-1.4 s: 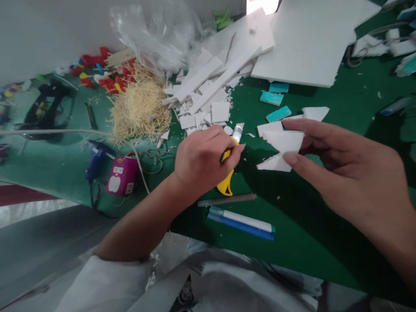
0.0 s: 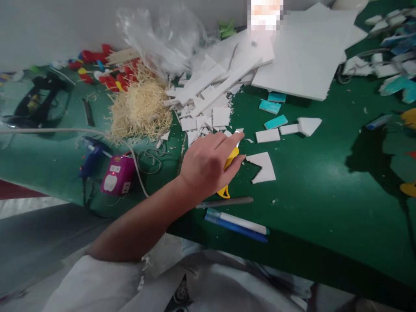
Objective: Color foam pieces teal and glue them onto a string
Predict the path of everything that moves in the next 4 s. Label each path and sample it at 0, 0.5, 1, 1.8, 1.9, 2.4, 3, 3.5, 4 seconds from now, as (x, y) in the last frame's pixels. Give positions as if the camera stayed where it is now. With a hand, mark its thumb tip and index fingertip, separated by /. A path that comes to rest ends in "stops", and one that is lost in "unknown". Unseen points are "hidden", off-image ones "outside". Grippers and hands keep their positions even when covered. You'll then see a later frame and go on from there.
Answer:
notched foam piece: (264, 166) (264, 166) (264, 168) (265, 168) (264, 168) (266, 169) (267, 169) (266, 178) (266, 178)
yellow utility knife: (230, 161) (228, 158) (218, 137) (195, 157) (195, 161) (190, 155) stops
white marker with teal end: (242, 223) (242, 223) (242, 223) (242, 223) (242, 223) (242, 223) (248, 212) (273, 170) (278, 176)
translucent marker cap: (214, 213) (214, 213) (214, 213) (214, 213) (214, 213) (214, 213) (232, 189) (249, 165) (260, 171)
gray pen: (225, 202) (225, 202) (225, 202) (225, 202) (225, 202) (225, 202) (224, 180) hidden hidden
left hand: (238, 152)/(240, 137) (226, 162)/(229, 140) (227, 143)/(215, 148) (200, 158)/(203, 151) (202, 162)/(205, 156) (207, 212)/(208, 206) (230, 210)/(226, 207) (262, 167)/(258, 165) (270, 181)/(266, 173)

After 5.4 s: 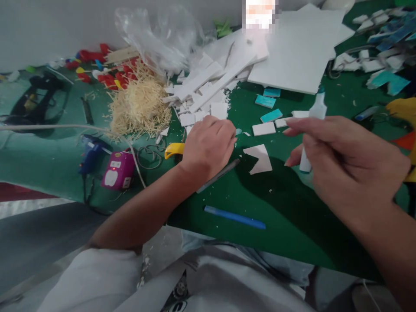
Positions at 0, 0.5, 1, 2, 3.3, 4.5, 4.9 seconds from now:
white marker with teal end: (313, 130) (334, 135) (352, 126) (311, 148) (310, 149) (315, 158) (311, 153)
left hand: (229, 136)/(229, 138) (258, 166)/(252, 148) (256, 173)/(252, 145) (253, 164)/(251, 147) stops
right hand: (310, 136)/(284, 123) (322, 110)/(294, 118) (350, 106)/(323, 118) (286, 138)/(285, 142) (286, 140)/(284, 147) (289, 145)/(286, 157) (288, 142)/(286, 152)

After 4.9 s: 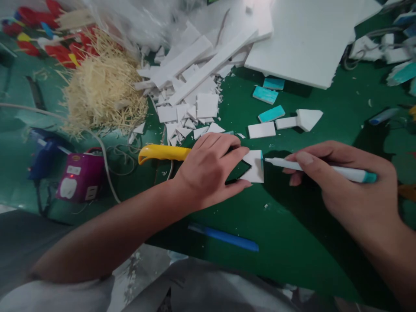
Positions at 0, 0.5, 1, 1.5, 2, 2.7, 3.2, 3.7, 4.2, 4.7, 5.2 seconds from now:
white marker with teal end: (322, 169) (328, 181) (327, 180) (319, 172) (317, 167) (317, 168) (320, 171) (322, 174) (322, 171) (318, 171) (321, 173)
right hand: (293, 154)/(290, 166) (294, 159)/(289, 176) (294, 161)/(290, 176) (292, 158)/(289, 167) (291, 156)/(287, 163) (289, 154)/(286, 165) (287, 152)/(284, 164) (291, 154)/(286, 171) (289, 153)/(285, 166) (286, 153)/(282, 164) (290, 153)/(284, 166)

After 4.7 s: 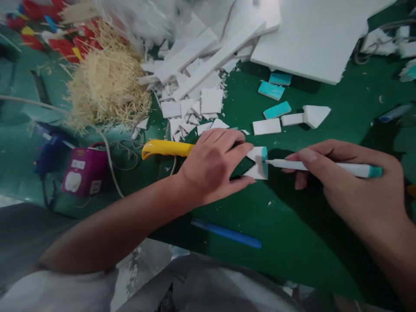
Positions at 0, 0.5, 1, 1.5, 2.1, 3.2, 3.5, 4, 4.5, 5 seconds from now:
white marker with teal end: (325, 167) (328, 170) (332, 171) (330, 170) (326, 170) (320, 163) (316, 162) (322, 176) (327, 179) (331, 176)
right hand: (292, 149)/(287, 160) (295, 149)/(289, 163) (300, 154)/(293, 167) (299, 153)/(292, 164) (290, 152)/(285, 164) (291, 152)/(285, 159) (287, 150)/(283, 157) (290, 156)/(286, 171) (293, 159)/(290, 176) (300, 160)/(293, 175)

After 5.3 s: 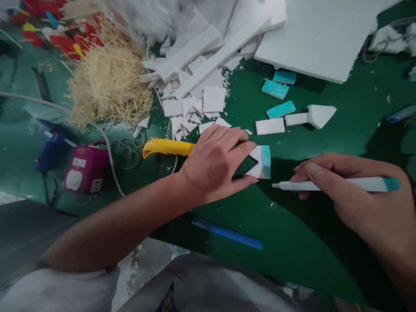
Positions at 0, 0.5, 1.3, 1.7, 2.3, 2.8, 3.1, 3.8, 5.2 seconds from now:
white marker with teal end: (336, 185) (337, 182) (341, 171) (324, 161) (322, 165) (322, 167) (321, 167) (324, 166) (331, 177)
right hand: (301, 164)/(300, 183) (299, 162)/(295, 177) (308, 151)/(301, 162) (296, 153)/(289, 151) (296, 153)/(290, 157) (295, 158)/(289, 162) (295, 159)/(289, 162) (297, 156)/(291, 161) (301, 164)/(295, 176)

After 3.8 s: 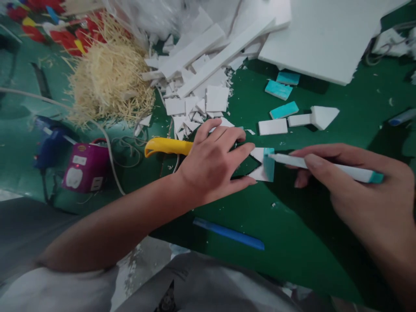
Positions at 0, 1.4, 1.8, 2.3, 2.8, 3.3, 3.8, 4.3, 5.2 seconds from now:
white marker with teal end: (327, 166) (335, 178) (323, 169) (326, 173) (328, 176) (328, 178) (329, 176) (327, 184) (324, 174)
right hand: (301, 157)/(294, 161) (304, 165)/(298, 177) (300, 161)/(292, 166) (301, 160)/(294, 168) (299, 164)/(293, 173) (299, 166)/(295, 175) (304, 162)/(297, 171) (295, 166)/(290, 179) (299, 164)/(294, 172)

